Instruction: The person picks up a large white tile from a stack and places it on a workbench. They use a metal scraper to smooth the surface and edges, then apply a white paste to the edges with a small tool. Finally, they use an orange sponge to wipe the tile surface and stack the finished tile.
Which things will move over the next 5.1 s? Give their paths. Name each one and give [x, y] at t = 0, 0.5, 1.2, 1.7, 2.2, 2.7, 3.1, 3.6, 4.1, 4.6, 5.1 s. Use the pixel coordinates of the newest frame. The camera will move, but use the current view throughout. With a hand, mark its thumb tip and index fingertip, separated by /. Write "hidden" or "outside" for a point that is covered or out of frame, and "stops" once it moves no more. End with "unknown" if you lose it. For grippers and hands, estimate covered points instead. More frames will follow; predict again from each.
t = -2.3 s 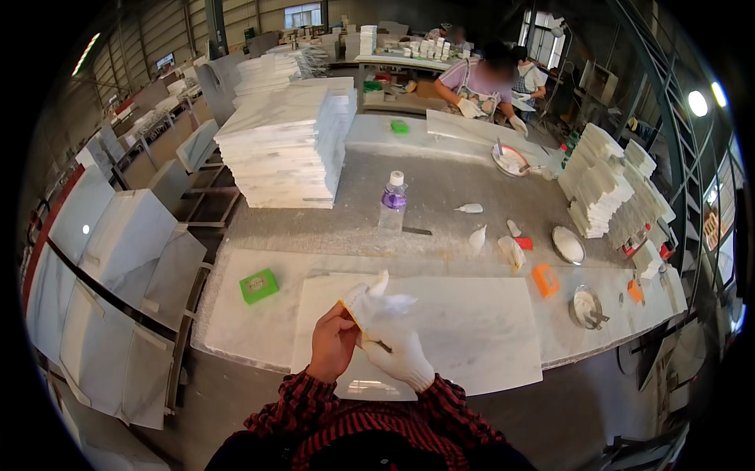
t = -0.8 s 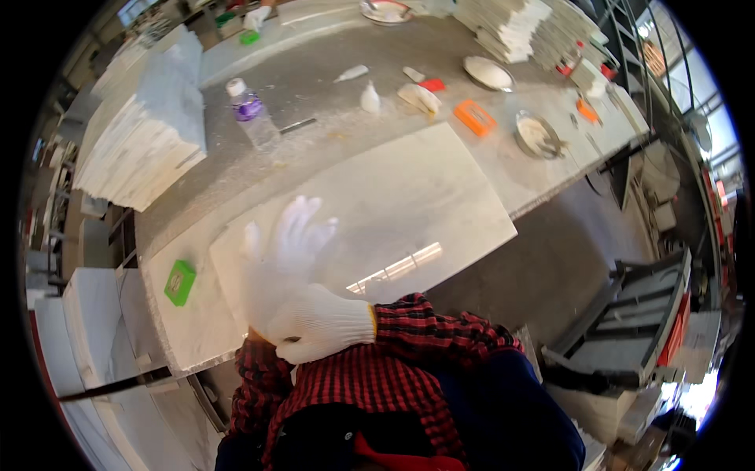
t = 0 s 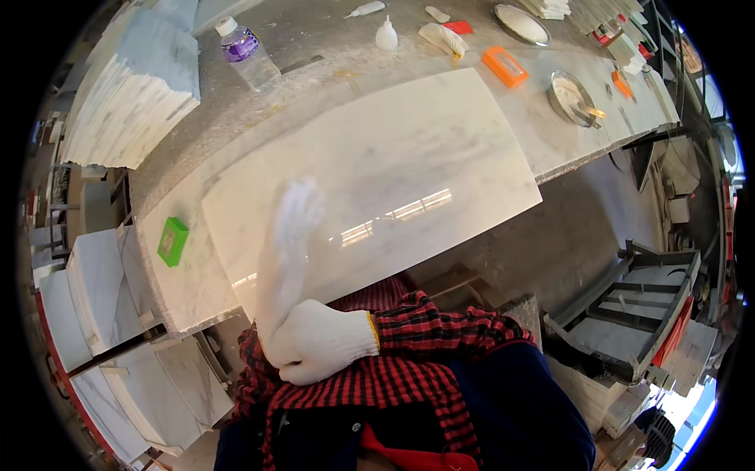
white marble tile with faint grey smudges: [372, 188] [372, 188] [368, 209] [332, 238] [269, 295] [204, 418] [197, 452] outside outside outside outside
left hand: [269, 238]/[290, 195] [222, 310]/[230, 310] [249, 316]/[252, 317] [271, 297]/[271, 297] [231, 338]/[248, 340] [223, 456]/[231, 451] outside outside outside outside outside
right hand: [287, 365]/[298, 355] [524, 180]/[541, 161] [529, 213]/[543, 204] [469, 149]/[467, 156] [288, 155]/[298, 159] [149, 314]/[159, 299] [124, 363]/[130, 352] [146, 426]/[150, 413] [175, 468]/[181, 461] stops

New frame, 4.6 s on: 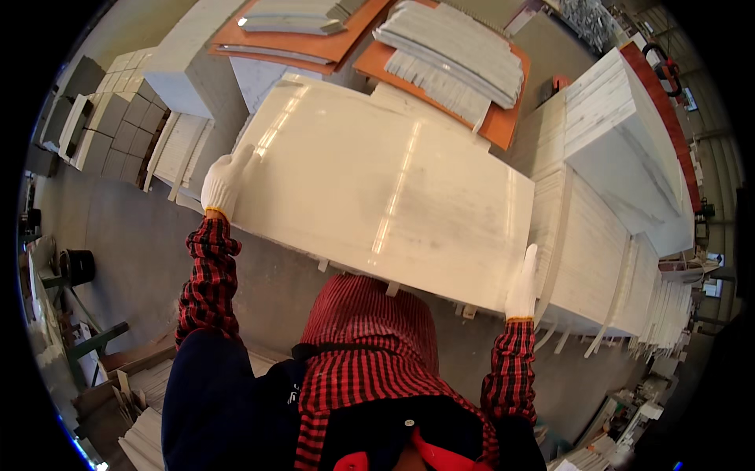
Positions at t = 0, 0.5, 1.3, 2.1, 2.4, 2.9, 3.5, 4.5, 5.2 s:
white marble tile with faint grey smudges: [377, 192] [384, 194] [389, 197] [321, 252] [318, 269] [355, 272] [377, 235] [397, 191] [391, 183]
left hand: [242, 150]/[239, 166] [238, 147]/[236, 162] [231, 160]/[236, 156] [275, 392]/[278, 379] [338, 404]/[335, 387] [377, 383]/[378, 359] [463, 323]/[477, 310] [347, 261]/[336, 270] [255, 135]/[241, 141]
right hand: [534, 241]/[510, 243] [529, 242]/[507, 239] [525, 244]/[507, 245] [405, 108]/[418, 128] [327, 104]/[341, 106] [320, 100]/[311, 87] [492, 308]/[475, 313] [519, 230]/[505, 244] [537, 224]/[515, 216]

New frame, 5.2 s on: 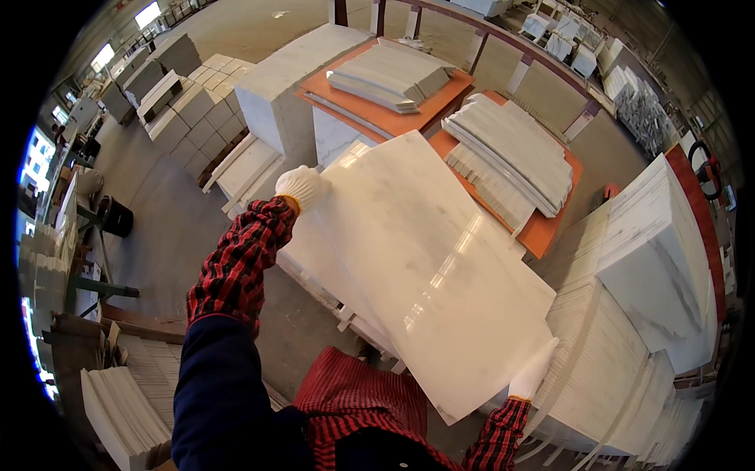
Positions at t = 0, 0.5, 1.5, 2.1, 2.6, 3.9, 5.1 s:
white marble tile with faint grey smudges: [431, 271] [413, 268] [429, 274] [450, 290] stops
white marble tile with bold grey veins: [646, 288] [646, 288] [646, 288] [646, 288] [646, 288] [656, 296] [610, 336]
left hand: [326, 186]/[312, 187] [274, 224]/[264, 231] [269, 219]/[286, 218] [252, 201]/[256, 196] [584, 311]/[582, 286] [671, 257]/[683, 243] [577, 264]/[578, 272]
right hand: [555, 341]/[538, 330] [551, 309]/[539, 311] [517, 343]/[527, 351] [531, 352]/[528, 350] [609, 413]/[603, 401] [620, 416]/[610, 408] [658, 384]/[656, 374]

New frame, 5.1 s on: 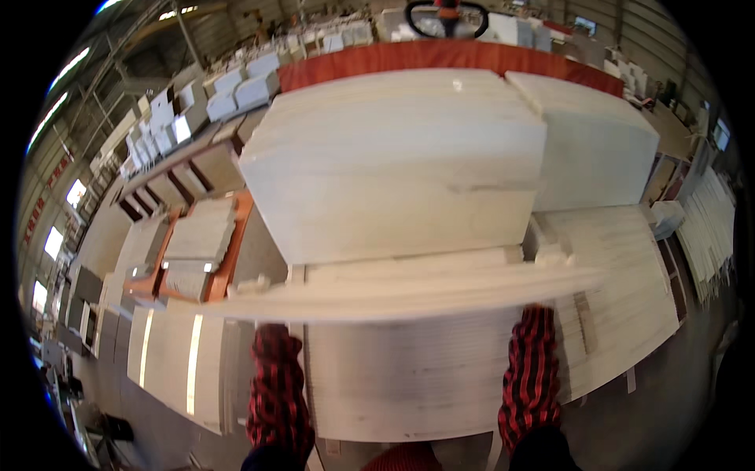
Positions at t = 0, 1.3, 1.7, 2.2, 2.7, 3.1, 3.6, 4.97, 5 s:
white marble tile with bold grey veins: [401, 297] outside hidden hidden hidden hidden hidden hidden hidden
left hand: [247, 283]/[262, 285] outside unknown

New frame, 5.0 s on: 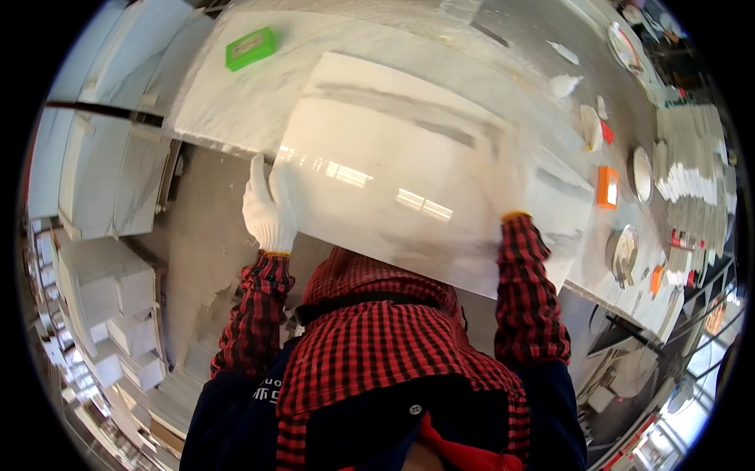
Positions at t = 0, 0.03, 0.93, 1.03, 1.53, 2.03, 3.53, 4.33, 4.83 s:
flat metal scraper blade: [626, 265] [626, 265] [626, 265] [626, 265] [626, 265] [628, 272] [521, 131] [501, 128] [520, 163]
left hand: [276, 172]/[257, 158] [275, 171]/[257, 158] [248, 121]/[250, 108] [273, 111]/[274, 99] [356, 83]/[351, 62] [351, 86]/[349, 67] [370, 70]/[374, 50] [370, 66]/[371, 45] [367, 67]/[368, 47]
right hand: [480, 142]/[504, 121] [463, 141]/[486, 118] [560, 326]/[561, 321] [568, 325]/[563, 319] [602, 300]/[616, 300] [620, 283]/[621, 280] [547, 139]/[532, 137] [529, 138]/[522, 133] [545, 171]/[546, 167]

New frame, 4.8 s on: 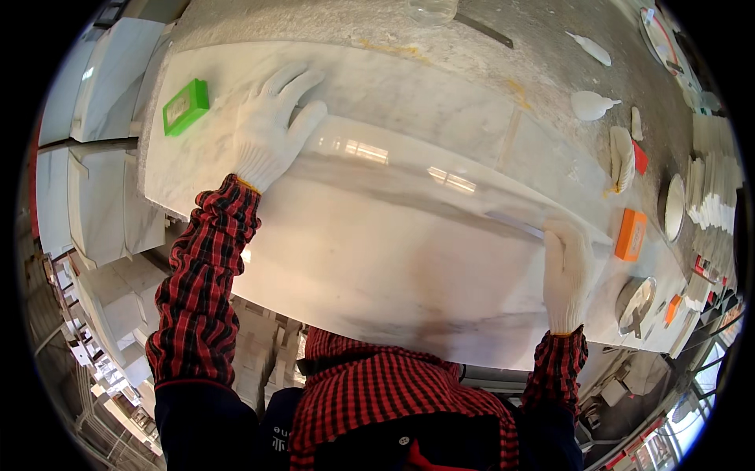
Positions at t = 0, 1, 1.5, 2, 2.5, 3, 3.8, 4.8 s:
flat metal scraper blade: [517, 225] [505, 214] [485, 181] [487, 183] [497, 188] [572, 231] stops
small white squeeze bottle with nozzle: [591, 105] [591, 105] [591, 105] [591, 105] [591, 105] [591, 105] [548, 89] [426, 197]
left hand: [315, 106]/[315, 75] [318, 104]/[317, 75] [316, 100]/[315, 74] [315, 101]/[315, 74] [315, 101]/[314, 73] [437, 114]/[440, 73] [537, 109]/[538, 79] [417, 199]/[405, 188]
right hand: [550, 234]/[552, 227] [528, 235]/[516, 205] [518, 199]/[499, 179] [524, 204]/[502, 183] [532, 203]/[510, 186] [563, 250]/[577, 229] [564, 244]/[582, 227] [568, 249]/[583, 230]

